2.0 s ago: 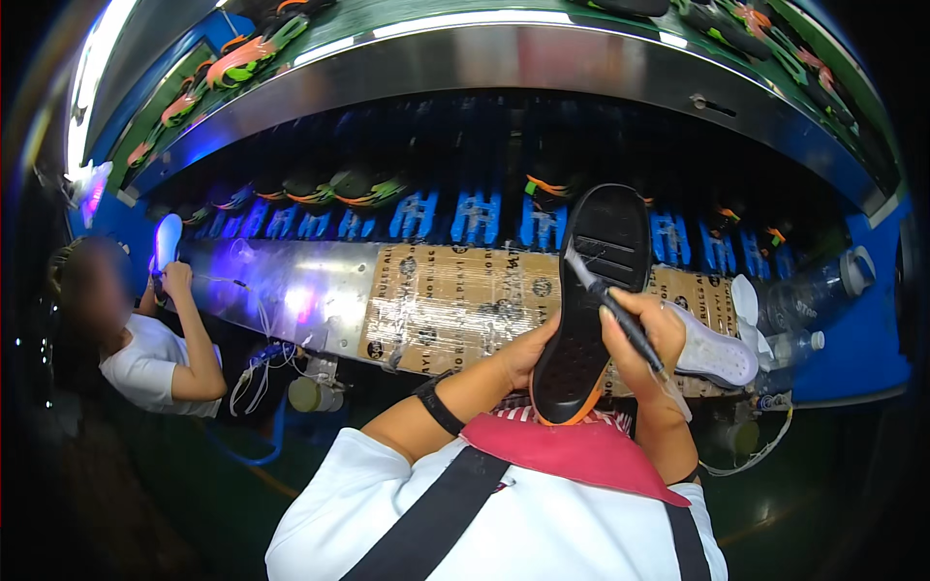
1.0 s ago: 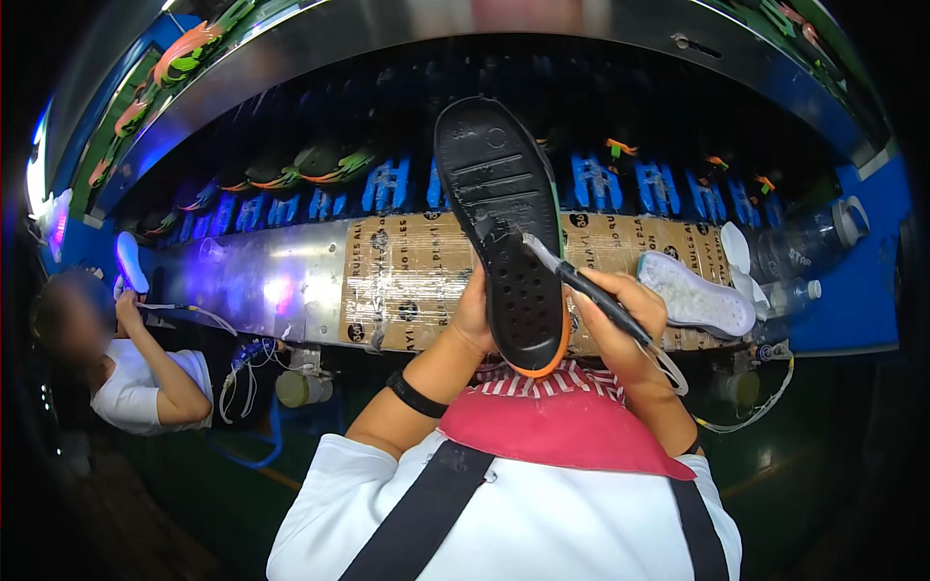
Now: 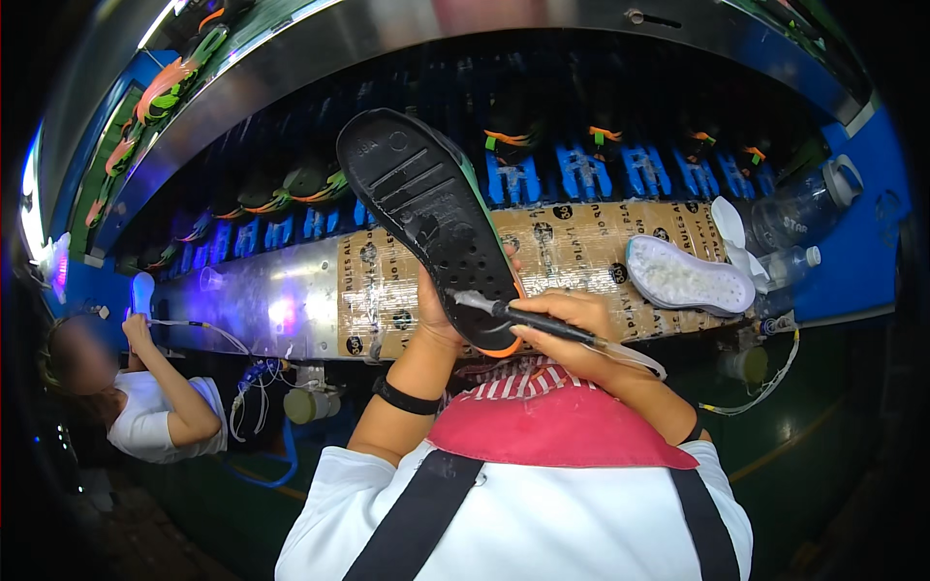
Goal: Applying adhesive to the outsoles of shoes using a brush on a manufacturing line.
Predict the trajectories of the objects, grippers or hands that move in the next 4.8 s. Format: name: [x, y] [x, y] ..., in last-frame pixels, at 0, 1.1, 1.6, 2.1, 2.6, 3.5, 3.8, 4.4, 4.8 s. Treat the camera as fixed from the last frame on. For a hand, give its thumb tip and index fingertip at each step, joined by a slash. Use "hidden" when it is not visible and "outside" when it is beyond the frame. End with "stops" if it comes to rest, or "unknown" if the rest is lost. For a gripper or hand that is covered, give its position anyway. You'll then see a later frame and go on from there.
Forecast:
black adhesive brush with feed tube: [530, 320] [531, 360] [524, 356] [531, 354] [573, 301] [567, 235] [568, 235] [541, 269] [558, 267]
black outsole with orange-green rim: [436, 229] [527, 216] [536, 268] [518, 250] [463, 276] [519, 273] [501, 268] [509, 263] [502, 260]
left hand: [413, 254]/[489, 230] [464, 230]/[499, 236] [507, 251]/[515, 272] [493, 241]/[507, 263] [403, 265]/[466, 251] [467, 290]/[521, 279] [454, 284]/[515, 269] [455, 286]/[504, 273] [447, 284]/[495, 263]
right hand: [517, 332]/[514, 308] [518, 371]/[505, 350] [514, 368]/[505, 349] [518, 367]/[506, 346] [562, 313]/[559, 289] [546, 225]/[550, 210] [539, 231]/[536, 218] [526, 274]/[531, 251] [541, 275]/[544, 254]

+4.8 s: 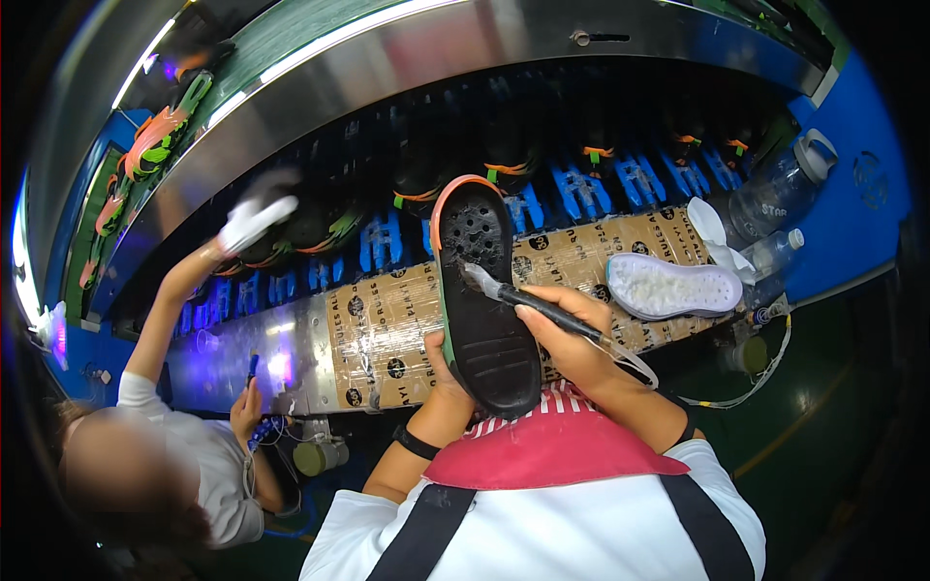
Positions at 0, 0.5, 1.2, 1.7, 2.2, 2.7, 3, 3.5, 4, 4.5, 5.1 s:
black adhesive brush with feed tube: [535, 304] [517, 327] [522, 311] [511, 315] [497, 334] [477, 382] [494, 360] [498, 317] [473, 340] [476, 317] [487, 357]
black outsole with orange-green rim: [484, 298] [486, 291] [471, 291] [461, 291] [437, 276] [411, 266] [395, 271] [422, 278] [412, 274] [442, 283] [393, 272]
left hand: [434, 328]/[478, 301] [439, 327]/[481, 308] [421, 325]/[470, 287] [412, 330]/[455, 294] [391, 318]/[459, 266] [368, 318]/[435, 251] [355, 318]/[414, 250] [378, 329]/[433, 266] [376, 319]/[434, 264] [394, 326]/[440, 296] [349, 319]/[408, 251]
right hand: [518, 314]/[519, 293] [505, 339]/[502, 315] [505, 319]/[510, 294] [486, 324]/[483, 303] [483, 343]/[484, 321] [467, 387]/[461, 366] [481, 373]/[479, 352] [486, 327]/[488, 303] [457, 350]/[449, 338] [458, 324]/[451, 307] [477, 371]/[470, 347]

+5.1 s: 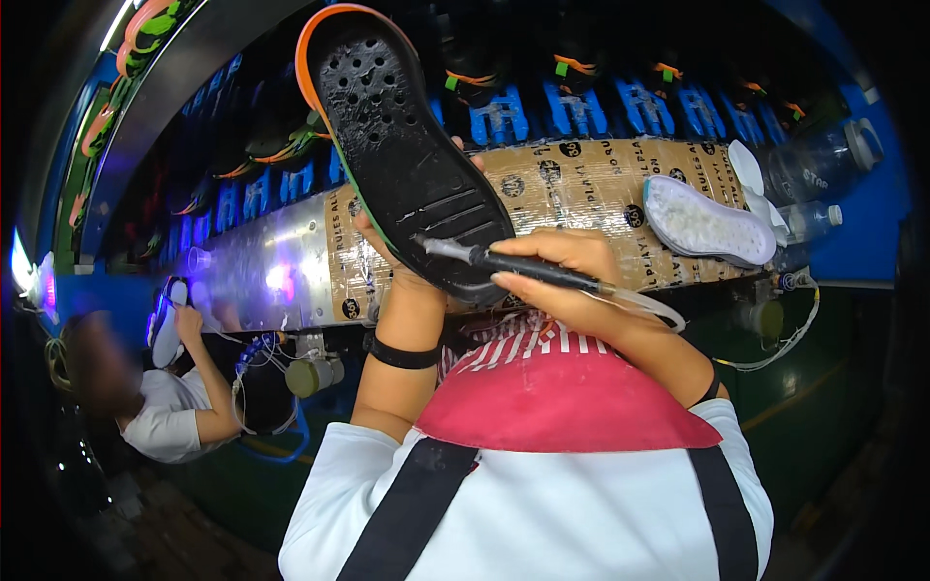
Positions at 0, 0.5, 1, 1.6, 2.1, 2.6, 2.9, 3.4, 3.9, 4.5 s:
black adhesive brush with feed tube: [516, 266] [516, 321] [517, 306] [516, 322] [523, 302] [531, 322] [523, 320] [586, 188] [558, 218] [621, 210]
black outsole with orange-green rim: [404, 160] [423, 152] [499, 185] [502, 251] [486, 256] [460, 251] [462, 248] [462, 246] [438, 217] [397, 60]
left hand: [347, 215]/[424, 138] [338, 201]/[428, 140] [426, 173]/[480, 167] [487, 197]/[502, 214] [474, 199]/[487, 216] [438, 193]/[454, 208] [432, 201]/[451, 219] [415, 211]/[456, 217] [375, 219]/[436, 195] [267, 201]/[407, 101]
right hand: [502, 282]/[495, 252] [512, 342]/[494, 321] [509, 333]/[492, 310] [516, 333]/[496, 318] [521, 316]/[506, 299] [526, 333]/[509, 316] [512, 331]/[498, 312] [569, 191]/[566, 174] [538, 229]/[535, 203] [606, 217]/[604, 194]

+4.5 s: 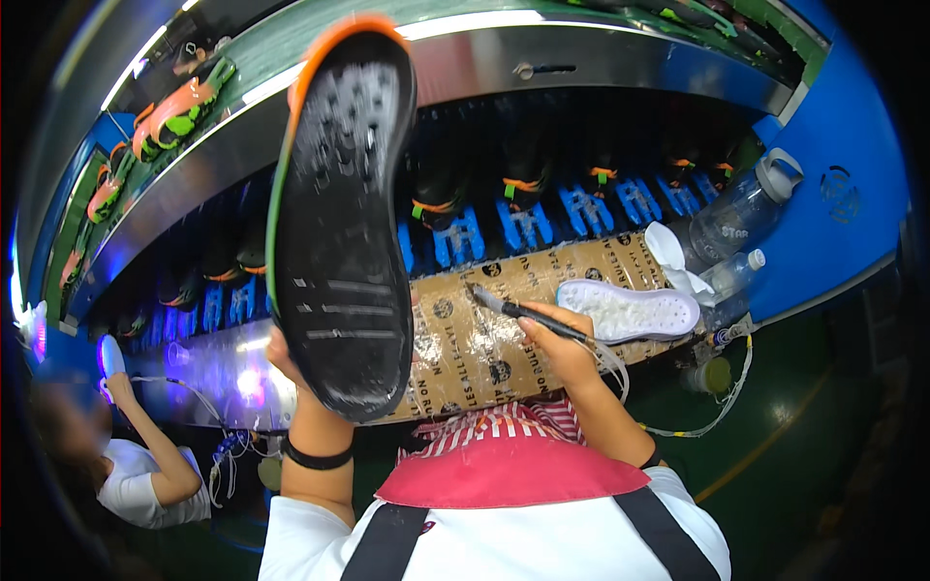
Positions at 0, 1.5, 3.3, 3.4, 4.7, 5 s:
black adhesive brush with feed tube: [535, 317] [539, 328] [465, 368] [458, 379] [453, 404] [456, 409]
black outsole with orange-green rim: [180, 113] [210, 175] [412, 302] [411, 302] [378, 276] [438, 281]
left hand: [259, 321]/[351, 253] [181, 202]/[232, 140] [379, 327]/[433, 311] [382, 322]/[436, 306] [334, 317]/[399, 294] [372, 311]/[413, 303]
right hand: [521, 324]/[520, 305] [538, 339]/[532, 317] [454, 382]/[451, 359] [450, 389]/[446, 367] [451, 427]/[434, 407] [449, 432]/[435, 412]

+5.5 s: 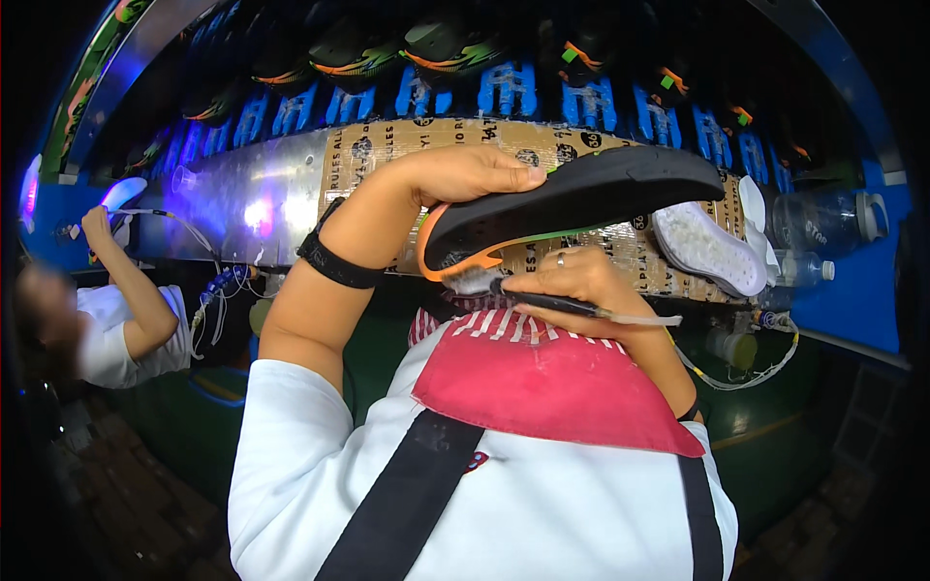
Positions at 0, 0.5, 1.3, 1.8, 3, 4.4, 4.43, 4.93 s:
black adhesive brush with feed tube: [535, 299] [538, 293] [603, 215] [599, 179] [542, 179] [511, 261] [505, 272] [512, 291]
black outsole with orange-green rim: [559, 203] [546, 219] [458, 204] [490, 188] [500, 178] [425, 104] [426, 106] [477, 119]
left hand: [543, 175]/[541, 206] [539, 191]/[528, 209] [385, 180]/[459, 172] [432, 190]/[515, 193] [422, 195]/[497, 184] [354, 156]/[460, 100] [352, 156]/[460, 99] [380, 126]/[451, 104]
right hand: [525, 304]/[512, 282] [526, 307]/[513, 285] [598, 228]/[596, 199] [583, 177]/[579, 163] [527, 184]/[538, 160] [493, 288]/[485, 260] [491, 291]/[482, 263] [499, 309]/[485, 281]

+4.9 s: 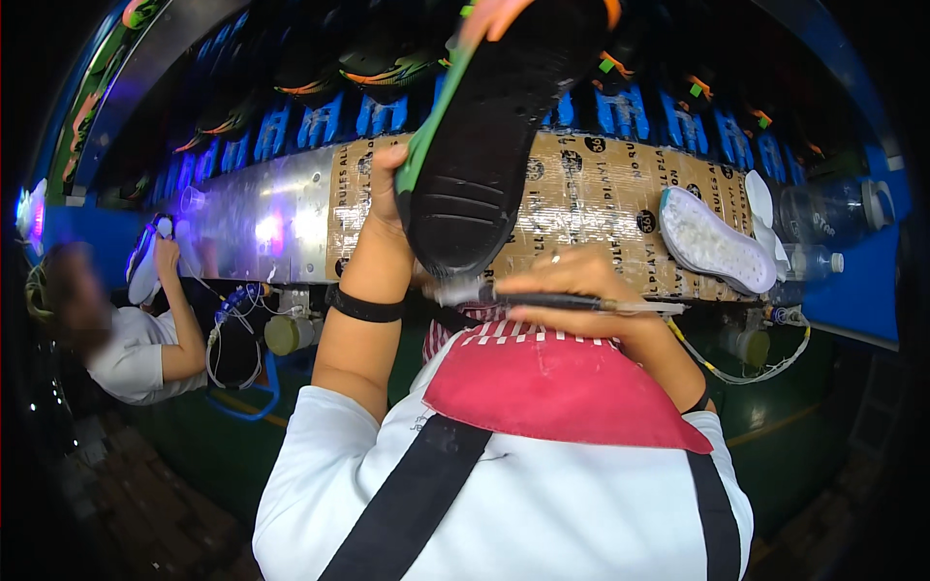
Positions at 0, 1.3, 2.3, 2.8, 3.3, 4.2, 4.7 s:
black adhesive brush with feed tube: [530, 299] [538, 297] [583, 208] [609, 198] [664, 202] [666, 221] [661, 222]
black outsole with orange-green rim: [487, 131] [494, 218] [511, 222] [479, 189] [537, 18] hidden hidden
left hand: [392, 142]/[460, 116] [499, 163]/[509, 179] [464, 186]/[507, 194] [421, 198]/[486, 186] [386, 109]/[497, 53] unknown
right hand: [518, 318]/[503, 291] [528, 305]/[514, 290] [573, 214]/[569, 201] [593, 201]/[593, 179] [653, 202]/[654, 184] [658, 221]/[658, 203] [652, 226]/[653, 205]

